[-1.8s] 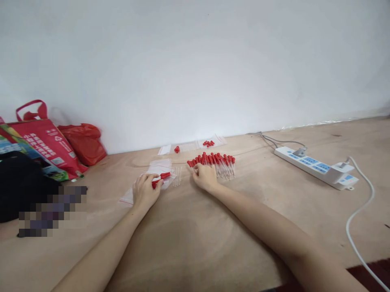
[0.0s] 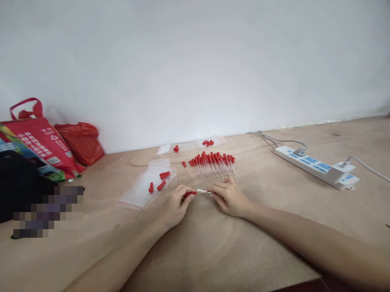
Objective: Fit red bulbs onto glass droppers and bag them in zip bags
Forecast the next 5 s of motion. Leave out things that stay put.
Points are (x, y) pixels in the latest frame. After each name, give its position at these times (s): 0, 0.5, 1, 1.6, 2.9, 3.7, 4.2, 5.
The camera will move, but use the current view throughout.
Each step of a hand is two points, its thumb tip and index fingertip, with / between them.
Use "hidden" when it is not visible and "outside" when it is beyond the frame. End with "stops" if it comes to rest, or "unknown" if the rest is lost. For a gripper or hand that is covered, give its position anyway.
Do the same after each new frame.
red rubber bulb: (191, 193) (193, 199) (193, 200) (196, 205) hidden hidden hidden hidden
clear glass dropper tube: (204, 191) (204, 197) (204, 198) (204, 203) hidden hidden hidden hidden
red rubber bulb: (161, 186) (161, 186) (161, 186) (161, 186) (157, 184) (170, 187) (182, 196) (187, 204)
clear glass dropper tube: hidden hidden hidden hidden hidden (186, 179) (200, 191) (201, 199)
left hand: (192, 195)/(195, 195) (195, 199)/(199, 201) (196, 201)/(199, 203) (199, 206)/(201, 208) (160, 183)/(158, 184) (173, 188)/(177, 187) (188, 197)/(190, 195) (193, 200)/(197, 203)
right hand: (212, 195)/(206, 192) (212, 197)/(205, 197) (212, 198)/(208, 200) (207, 202)/(208, 212) (183, 171)/(185, 171) (194, 181)/(193, 183) (209, 192)/(205, 193) (207, 197)/(203, 199)

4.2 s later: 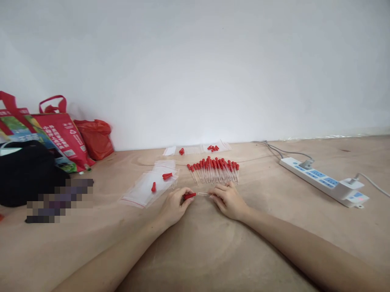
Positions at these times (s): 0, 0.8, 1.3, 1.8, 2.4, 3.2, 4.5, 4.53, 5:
red rubber bulb: (190, 195) (195, 202) (194, 205) (199, 178) (192, 168) hidden hidden hidden hidden
clear glass dropper tube: (204, 194) (204, 202) (204, 203) (207, 184) hidden hidden hidden hidden hidden
red rubber bulb: (154, 187) (154, 187) (154, 187) (154, 186) (155, 186) (159, 186) (188, 200) (188, 200) (192, 205)
left hand: (191, 198)/(193, 197) (196, 202)/(200, 205) (199, 205)/(200, 208) (174, 183)/(173, 178) (161, 183)/(160, 179) (163, 184)/(164, 185) (196, 200)/(197, 204) (196, 201)/(197, 205) (197, 205)/(198, 209)
right hand: (212, 196)/(208, 196) (210, 200)/(206, 202) (209, 203)/(206, 207) (208, 185)/(207, 188) (193, 171)/(194, 170) (185, 177)/(188, 172) (211, 202)/(204, 201) (211, 202)/(204, 202) (209, 204)/(205, 207)

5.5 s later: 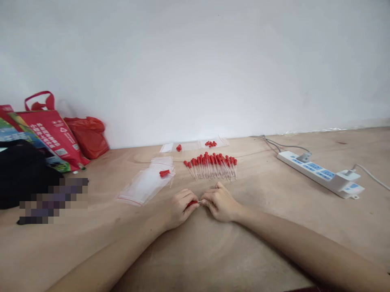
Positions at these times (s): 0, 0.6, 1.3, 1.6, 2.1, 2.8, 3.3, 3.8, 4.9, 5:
red rubber bulb: (193, 204) (205, 167) hidden hidden hidden hidden hidden hidden hidden hidden
red rubber bulb: (164, 174) (164, 174) (170, 176) (162, 176) (163, 176) (191, 187) (190, 189) (192, 198) (204, 169) (199, 165)
clear glass dropper tube: hidden hidden hidden hidden (187, 177) (202, 185) (199, 190) (201, 197) hidden hidden
red rubber bulb: (163, 172) (163, 172) (163, 172) (163, 172) (163, 172) (163, 172) (163, 172) (163, 172) (163, 172) (169, 178)
left hand: (197, 202)/(197, 206) (163, 176)/(165, 170) (169, 180)/(172, 173) (163, 180)/(165, 173) (161, 177)/(164, 177) (190, 191)/(195, 188) (192, 192)/(195, 192) (194, 198)/(197, 201) (170, 179)/(172, 173) (170, 180)/(172, 175)
right hand: (203, 201)/(203, 206) (203, 170)/(201, 167) (184, 179)/(186, 179) (177, 177)/(182, 174) (195, 182)/(193, 177) (211, 190)/(208, 191) (208, 196)/(204, 195) (210, 197)/(207, 200) (203, 172)/(202, 172) (198, 169)/(197, 168)

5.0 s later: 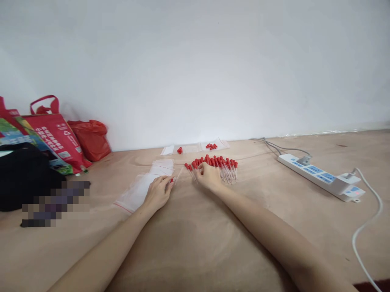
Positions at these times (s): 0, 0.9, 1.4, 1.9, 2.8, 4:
red rubber bulb: (171, 181) (166, 182) (168, 183) (188, 193) (191, 196) (196, 204)
clear glass dropper tube: (180, 174) (179, 178) (197, 190) (214, 189) (202, 196) (203, 202)
left hand: (172, 183)/(174, 178) (168, 184)/(169, 176) (172, 185)/(173, 182) (191, 195)/(194, 192) (196, 196)/(198, 198) (198, 202)/(201, 204)
right hand: (199, 172)/(198, 170) (177, 180)/(181, 180) (207, 194)/(203, 192) (216, 188)/(217, 191) (208, 198)/(205, 200) (205, 201)/(203, 202)

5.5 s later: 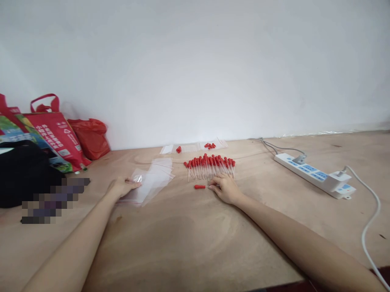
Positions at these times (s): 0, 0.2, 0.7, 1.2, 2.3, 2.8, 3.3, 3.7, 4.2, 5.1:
red rubber bulb: (199, 187) (202, 182) (231, 167) (232, 167) (232, 170) (232, 171) (214, 184) (211, 193) (216, 187) (209, 196)
clear glass dropper tube: (208, 187) (211, 183) (225, 181) (222, 183) (219, 183) (219, 185) (204, 192) (199, 197) (203, 192) (196, 198)
clear zip bag: hidden (146, 182) (185, 199) (187, 205) (190, 203) (190, 202) (190, 199) (190, 200) (202, 194) (203, 196)
right hand: (211, 187)/(211, 187) (214, 182)/(213, 183) (226, 172)/(235, 154) (226, 173)/(232, 162) (226, 172)/(231, 169) (225, 173)/(230, 170) (215, 183)/(218, 183) (214, 196)/(215, 192) (218, 190)/(221, 187) (212, 160)/(211, 161)

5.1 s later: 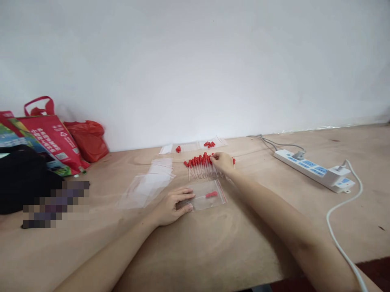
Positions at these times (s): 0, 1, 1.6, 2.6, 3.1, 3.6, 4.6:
glass dropper with red bulb: (214, 161) (233, 175) (211, 186) (204, 193) stops
glass dropper with red bulb: hidden hidden hidden (223, 158) (231, 156) (229, 174) (204, 192)
left hand: (192, 207)/(196, 196) (191, 208)/(195, 193) (191, 207)/(193, 189) unknown
right hand: (212, 159)/(211, 160) (239, 161)/(239, 165) (214, 183)/(220, 183) (218, 155)/(219, 158) (230, 146)/(231, 146) (233, 164)/(234, 165) (227, 165)/(227, 166)

